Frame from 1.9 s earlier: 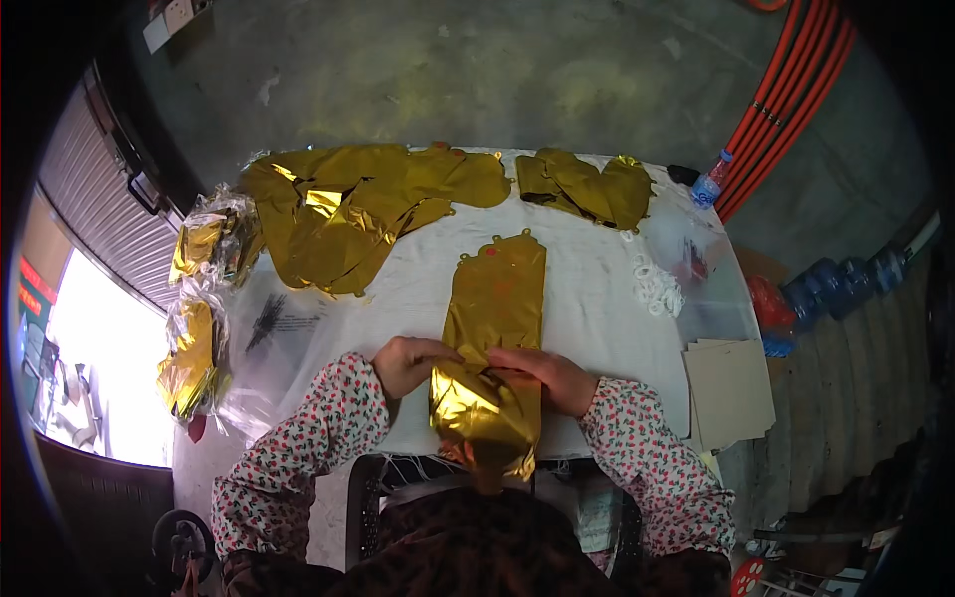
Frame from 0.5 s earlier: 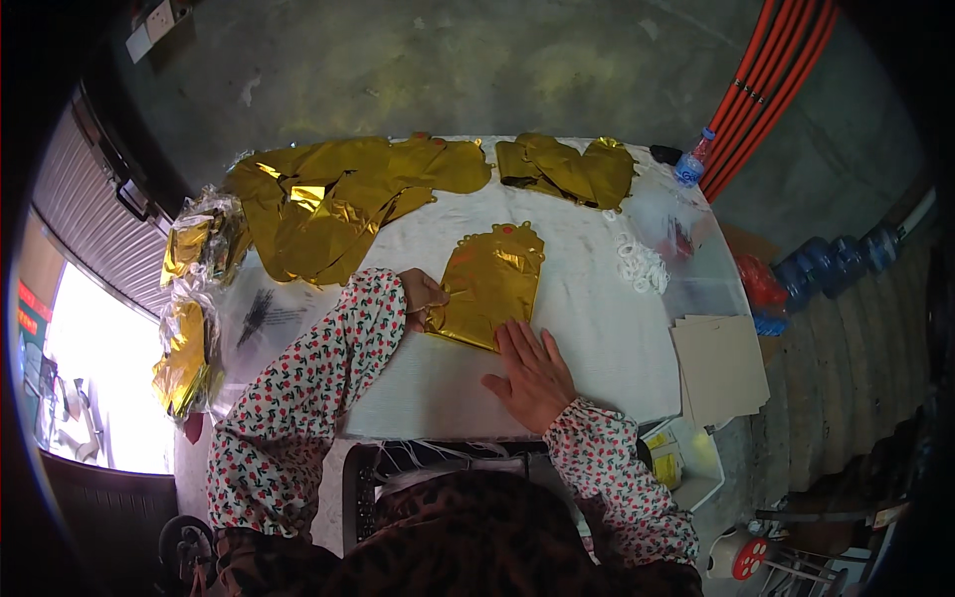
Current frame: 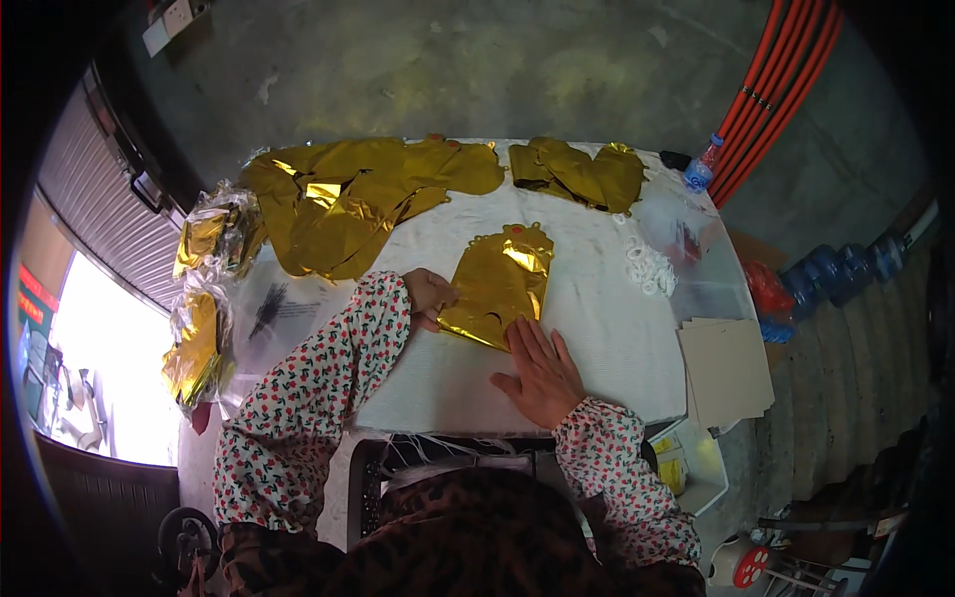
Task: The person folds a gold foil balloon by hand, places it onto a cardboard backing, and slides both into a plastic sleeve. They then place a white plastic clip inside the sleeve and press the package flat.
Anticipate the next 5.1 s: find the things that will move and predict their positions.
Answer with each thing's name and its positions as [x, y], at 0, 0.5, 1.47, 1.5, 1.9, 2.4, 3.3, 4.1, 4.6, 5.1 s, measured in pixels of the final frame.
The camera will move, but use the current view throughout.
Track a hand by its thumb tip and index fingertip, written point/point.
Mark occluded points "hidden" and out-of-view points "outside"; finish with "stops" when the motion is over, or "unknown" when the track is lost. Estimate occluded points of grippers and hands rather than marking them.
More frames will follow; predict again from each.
gold foil balloon: [498, 288] [497, 289] [510, 290] [504, 289] [498, 310] [471, 442] [476, 432] [491, 321] [482, 398] [481, 401]
left hand: [453, 291]/[452, 302] [446, 371]/[454, 326] [455, 384]/[464, 329] [453, 384]/[461, 330] [443, 405]/[451, 355] [431, 447]/[456, 442] [440, 435]/[459, 432] [430, 338]/[441, 324] [425, 426]/[447, 397] [434, 427]/[442, 414]
right hand: [493, 376]/[514, 326] [494, 380]/[516, 326] [565, 266]/[569, 269] [560, 270]/[561, 275] [519, 305]/[518, 308] [500, 444]/[496, 438] [513, 425]/[521, 421] [556, 334]/[558, 323] [536, 421]/[520, 403] [529, 429]/[522, 416]

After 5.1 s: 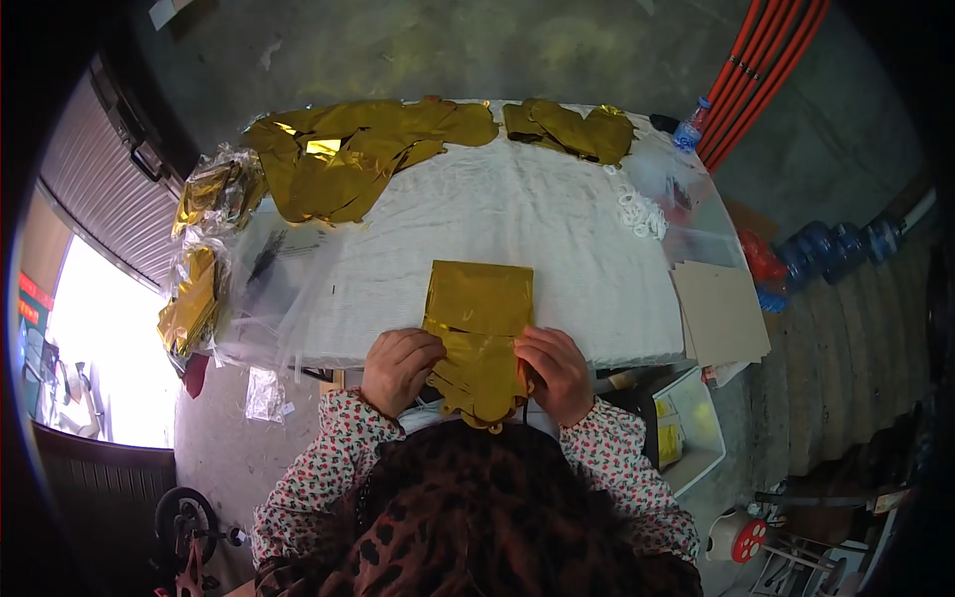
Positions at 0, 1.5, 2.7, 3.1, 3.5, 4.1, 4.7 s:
gold foil balloon: [479, 336] [481, 308] [476, 310] [479, 309] [477, 309] [476, 317] [476, 334]
left hand: [431, 365]/[439, 350] [439, 322]/[431, 324] [489, 398]/[484, 335] [477, 383]/[487, 340] [476, 382]/[485, 340] [447, 389]/[430, 349] [420, 365]/[411, 287]
right hand: [527, 367]/[520, 350] [527, 367]/[533, 341] [524, 364]/[530, 339] [529, 353]/[541, 338] [517, 341]/[534, 324] [521, 361]/[531, 328] [533, 369]/[543, 320]

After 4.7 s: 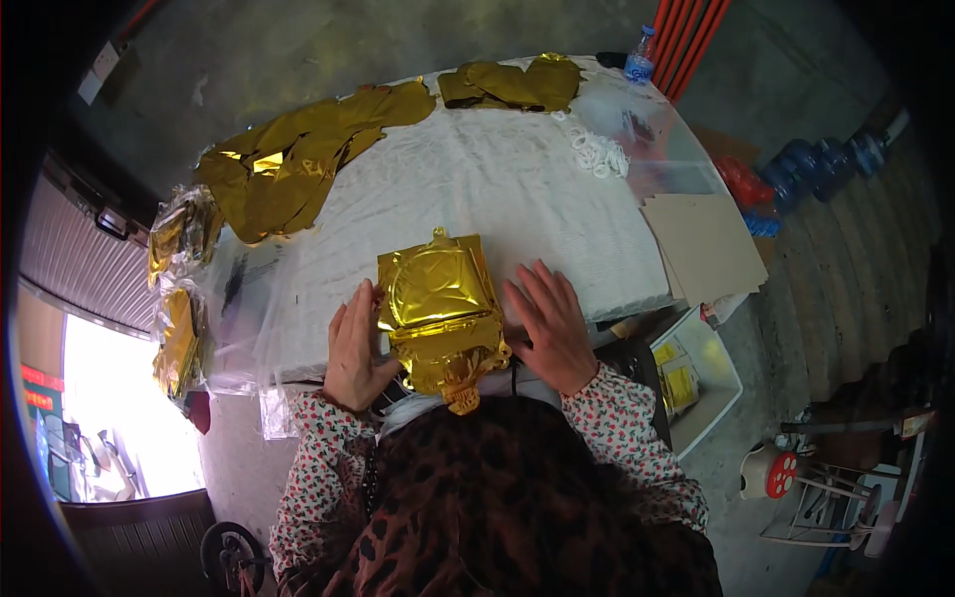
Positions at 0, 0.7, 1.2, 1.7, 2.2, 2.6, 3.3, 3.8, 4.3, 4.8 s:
gold foil balloon: [442, 313] [438, 317] [437, 320] [437, 322] [440, 327] [443, 336] stops
left hand: [395, 356]/[366, 281] [398, 371]/[385, 333] [400, 356]/[411, 330] [373, 381]/[377, 354] [383, 349]/[401, 364] [398, 369]/[418, 377] [413, 361]/[421, 377] [410, 362]/[416, 382] [399, 361]/[418, 361] [386, 355]/[409, 354]
right hand: [511, 338]/[508, 286] [512, 341]/[501, 294] [514, 338]/[513, 309] [506, 330]/[486, 338] [505, 338]/[491, 343] [505, 334]/[490, 338] [498, 336]/[494, 343] [497, 340]/[497, 334] [499, 330]/[498, 335] [503, 334]/[514, 321]

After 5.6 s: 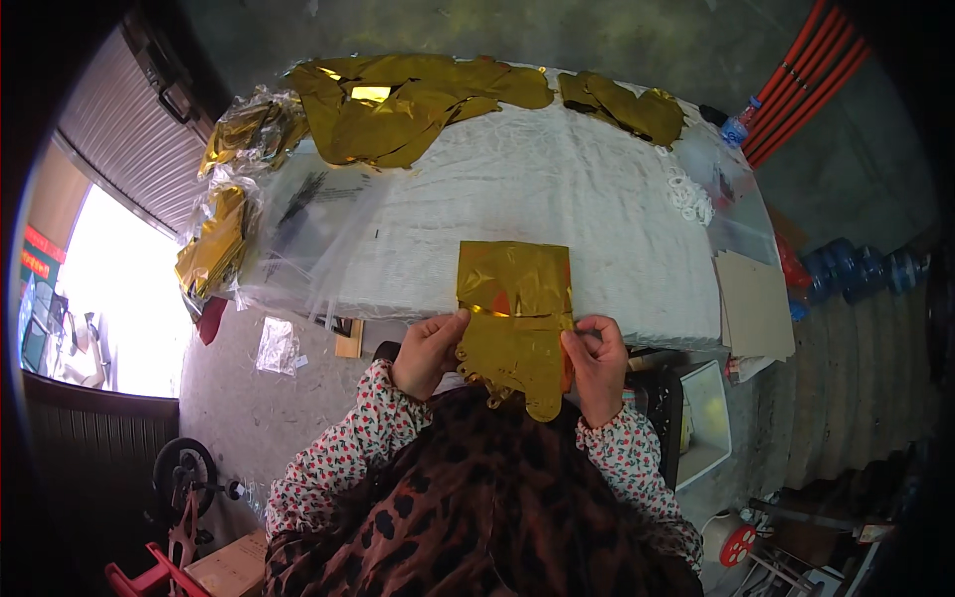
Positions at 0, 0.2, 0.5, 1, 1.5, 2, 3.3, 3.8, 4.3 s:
gold foil balloon: [515, 321] [517, 316] [523, 303] [514, 294] stops
left hand: [460, 313]/[477, 332] [456, 309]/[466, 327] [497, 271]/[503, 251] [528, 290]/[552, 253] [531, 305]/[558, 264] [528, 306]/[555, 264] [517, 311]/[548, 268] [522, 310]/[551, 266] [528, 312]/[554, 252]
right hand: [570, 332]/[578, 326] [571, 321]/[581, 313] [567, 291]/[579, 275] [558, 287]/[572, 269] [554, 288]/[564, 269] [579, 291]/[581, 279] [592, 339]/[581, 318] [569, 320]/[558, 299] [562, 317]/[552, 296]

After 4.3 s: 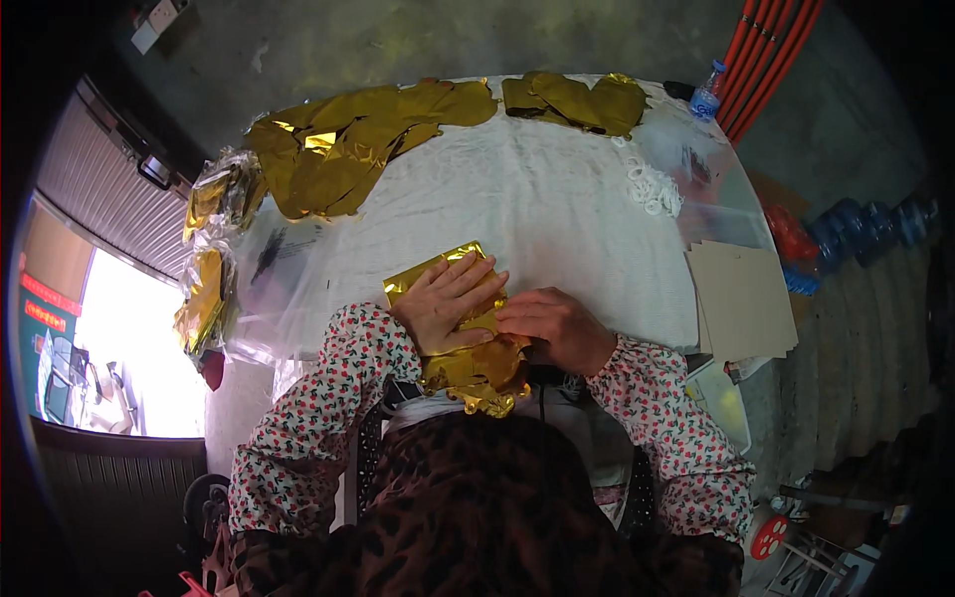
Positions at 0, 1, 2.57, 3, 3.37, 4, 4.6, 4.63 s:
gold foil balloon: [461, 325] [465, 326] [448, 296] stops
left hand: [484, 338]/[501, 274] [437, 266]/[450, 233] [424, 340]/[422, 340] [420, 328]/[416, 334] [423, 322]/[416, 333] [424, 326]/[415, 334] [399, 354]/[391, 345] [416, 364]/[411, 348]
right hand: [515, 341]/[499, 322] [516, 336]/[494, 320] [502, 306]/[511, 284] [502, 285]/[516, 270] [503, 285]/[513, 271] [449, 368]/[469, 309] [458, 361]/[474, 307] [458, 360]/[473, 307]

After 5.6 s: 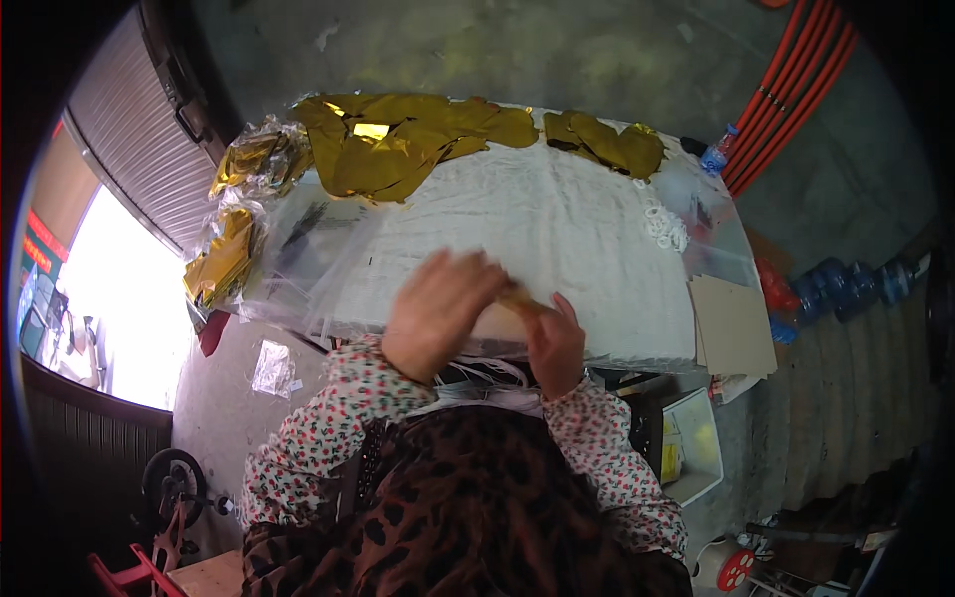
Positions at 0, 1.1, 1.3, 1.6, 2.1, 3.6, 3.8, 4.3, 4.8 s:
gold foil balloon: [504, 294] [469, 355] [466, 384] [463, 398] [467, 404] [467, 410] [465, 411] [467, 412] [457, 411]
left hand: [473, 305]/[478, 271] [450, 375]/[466, 356] [411, 350]/[444, 335] [443, 385]/[454, 370] [438, 411]/[449, 386] [442, 404]/[437, 392] [445, 407]/[435, 395] [443, 408]/[435, 400] [425, 422]/[450, 395]
right hand: [521, 316]/[523, 305] [503, 373]/[496, 365] [512, 382]/[504, 369] [508, 394]/[499, 381] [512, 399]/[501, 383] [497, 403]/[489, 390] [495, 404]/[487, 393] [490, 404]/[482, 391] [488, 402]/[479, 389]

